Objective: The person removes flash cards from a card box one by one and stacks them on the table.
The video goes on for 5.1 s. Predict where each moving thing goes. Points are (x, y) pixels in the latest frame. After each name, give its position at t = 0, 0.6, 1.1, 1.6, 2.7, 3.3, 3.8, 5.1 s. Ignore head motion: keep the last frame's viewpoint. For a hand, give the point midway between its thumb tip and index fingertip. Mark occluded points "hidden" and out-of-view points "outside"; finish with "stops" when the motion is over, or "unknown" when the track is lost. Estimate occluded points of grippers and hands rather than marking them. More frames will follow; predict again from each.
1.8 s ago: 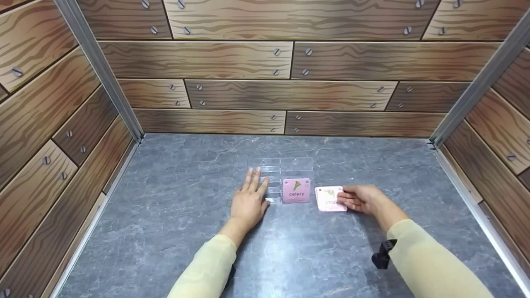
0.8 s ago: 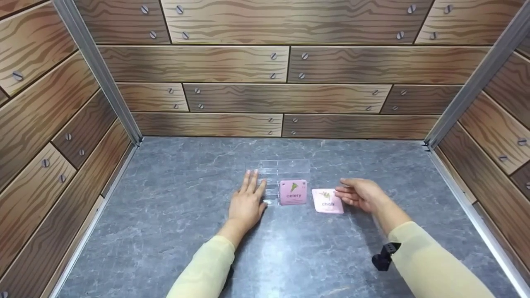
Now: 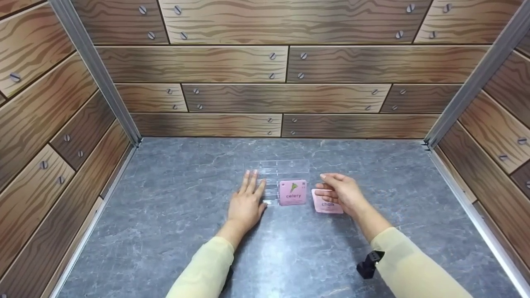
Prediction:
right hand: (327, 180) (319, 184) (316, 185) (312, 186) (311, 187) (312, 186) (314, 185) (316, 183)

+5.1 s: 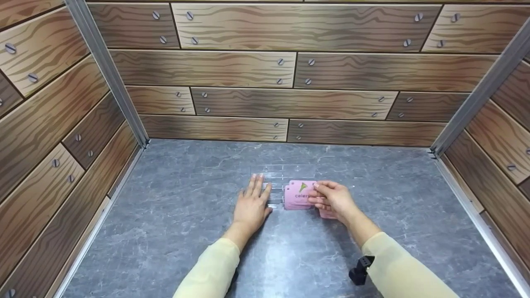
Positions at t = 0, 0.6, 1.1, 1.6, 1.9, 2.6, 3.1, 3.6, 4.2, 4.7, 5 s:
pink celery flash card: (303, 193) (303, 190) (307, 187) (316, 185) (322, 184) (335, 186) (336, 193) (337, 199) stops
right hand: (321, 188) (321, 185) (326, 182) (335, 180) (340, 179) (352, 180) (353, 187) (353, 193) (351, 196) stops

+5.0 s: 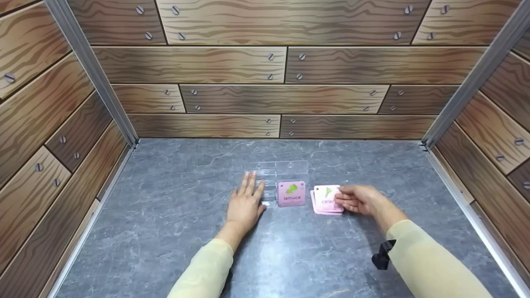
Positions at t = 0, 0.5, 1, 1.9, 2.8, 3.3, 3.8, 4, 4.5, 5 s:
right hand: (343, 192) (341, 194) (340, 195) (341, 195) (343, 194) (341, 180) (328, 178) (323, 179) (315, 184) (310, 187)

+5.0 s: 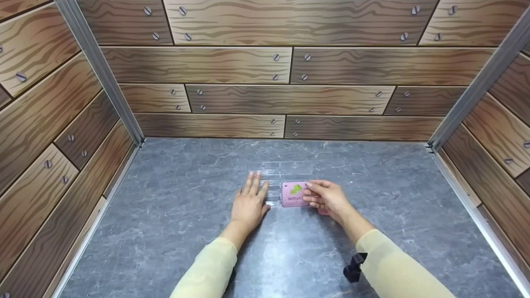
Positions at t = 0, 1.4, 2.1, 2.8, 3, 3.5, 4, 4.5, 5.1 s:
pink lettuce flash card: (296, 195) (296, 194) (298, 194) (301, 190) (301, 190) (302, 187) (302, 185) (306, 182) (315, 180)
right hand: (314, 187) (314, 188) (316, 187) (319, 185) (319, 185) (320, 183) (321, 181) (325, 178) (335, 176)

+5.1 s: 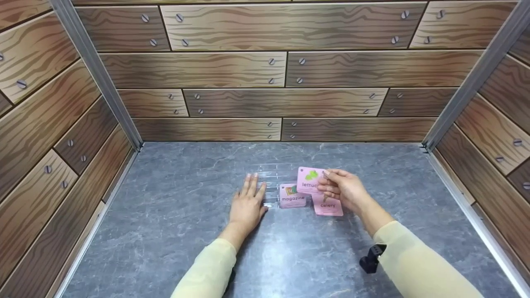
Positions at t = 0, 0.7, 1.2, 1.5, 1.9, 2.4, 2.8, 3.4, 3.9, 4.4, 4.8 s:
pink lettuce flash card: (311, 180) (325, 182) (333, 189) (333, 194) (331, 198) (328, 199) stops
right hand: (330, 177) (343, 179) (350, 184) (350, 188) (348, 191) (343, 193) (342, 194) (342, 195) (341, 196) (343, 195) (345, 193)

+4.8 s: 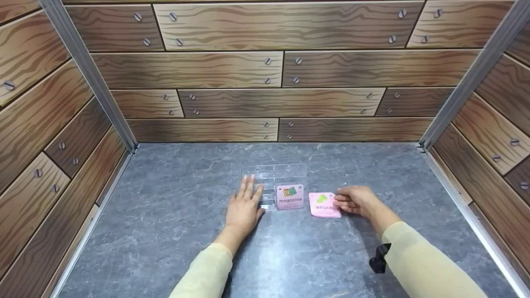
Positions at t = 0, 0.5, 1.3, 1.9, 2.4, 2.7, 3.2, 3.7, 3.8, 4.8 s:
right hand: (343, 194) (343, 188) (330, 186) (318, 186) (314, 187) (311, 188) stops

